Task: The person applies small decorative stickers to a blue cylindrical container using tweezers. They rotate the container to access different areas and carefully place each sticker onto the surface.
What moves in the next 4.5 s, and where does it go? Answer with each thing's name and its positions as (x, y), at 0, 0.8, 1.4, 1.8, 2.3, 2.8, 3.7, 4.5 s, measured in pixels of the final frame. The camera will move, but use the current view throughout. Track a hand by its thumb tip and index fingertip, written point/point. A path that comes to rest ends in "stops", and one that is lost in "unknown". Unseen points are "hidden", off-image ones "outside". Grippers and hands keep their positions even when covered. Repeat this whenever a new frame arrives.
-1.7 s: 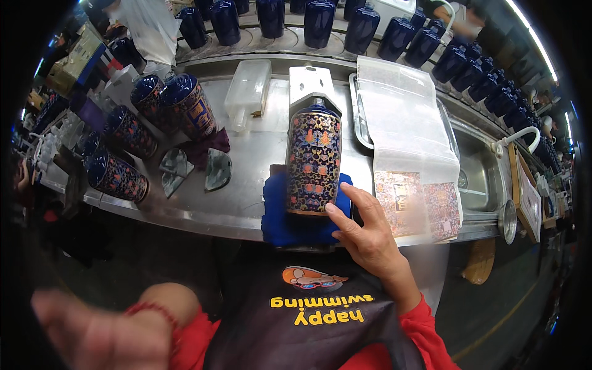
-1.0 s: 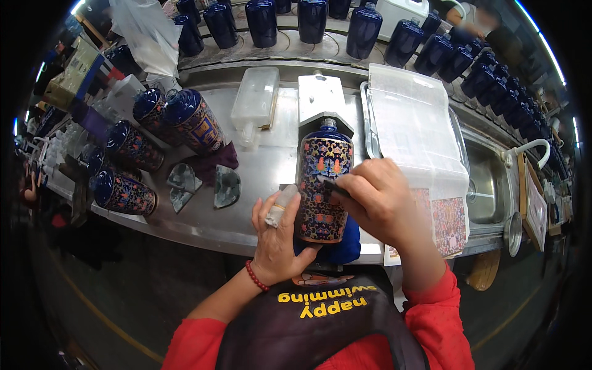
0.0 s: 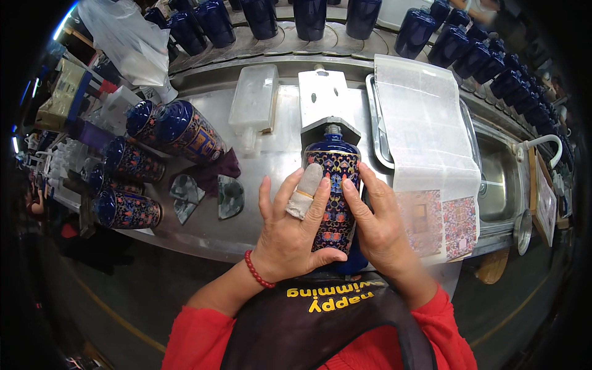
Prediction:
black scraper with pale edge: hidden hidden (367, 182) (372, 199) (368, 208) (369, 210) hidden hidden
left hand: (346, 258)/(326, 182) (341, 245)/(323, 175) unknown
right hand: (354, 214)/(346, 180) (355, 210)/(345, 176) (358, 201)/(343, 166) (361, 214)/(344, 180) (356, 227)/(342, 196) (359, 225)/(344, 195) (366, 231)/(340, 207) (362, 232)/(347, 204)

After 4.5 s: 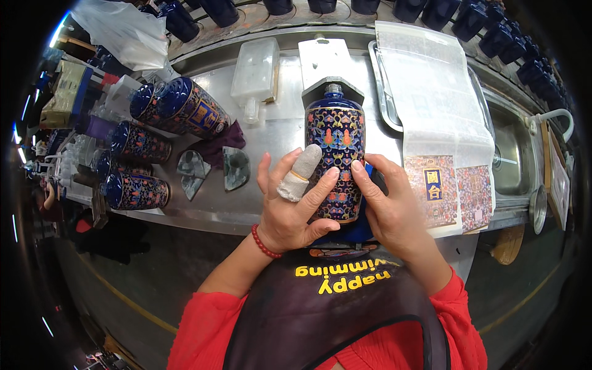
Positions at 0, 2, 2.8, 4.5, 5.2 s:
black scraper with pale edge: hidden (349, 177) (379, 200) (352, 218) (369, 227)
left hand: (341, 228)/(330, 170) (336, 269)/(342, 236) (336, 243)/(331, 205) (335, 214)/(304, 158) (339, 221)/(313, 162)
right hand: (371, 197)/(353, 165) (361, 196)/(357, 184) (375, 202)/(376, 192) (354, 219)/(354, 209) (359, 237)/(361, 227)

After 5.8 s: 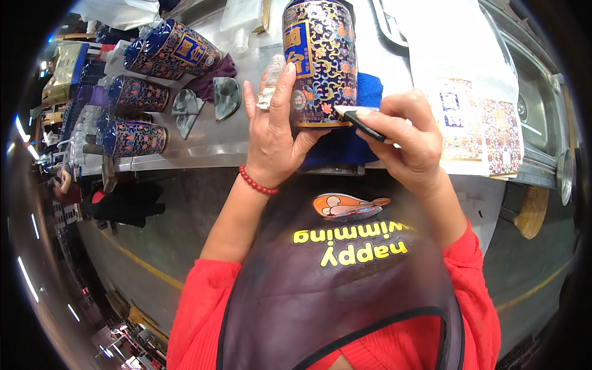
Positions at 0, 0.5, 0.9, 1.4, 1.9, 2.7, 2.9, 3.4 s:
black scraper with pale edge: (364, 125) (370, 117) (381, 106) (373, 107) (360, 110) (374, 113) (390, 106) hidden
left hand: (332, 130)/(289, 66) (336, 132)/(288, 63) (339, 131)/(289, 58) (342, 132)/(338, 61) (340, 133)/(294, 60) (338, 153)/(347, 128) (333, 154)/(337, 127) (244, 218)/(255, 108)
right hand: (362, 153)/(359, 137) (365, 112)/(365, 98) (370, 95)/(372, 85) (367, 94)/(369, 89) (358, 92)/(360, 85) (371, 99)/(369, 93) (387, 89)/(382, 83) (375, 107)/(374, 74)

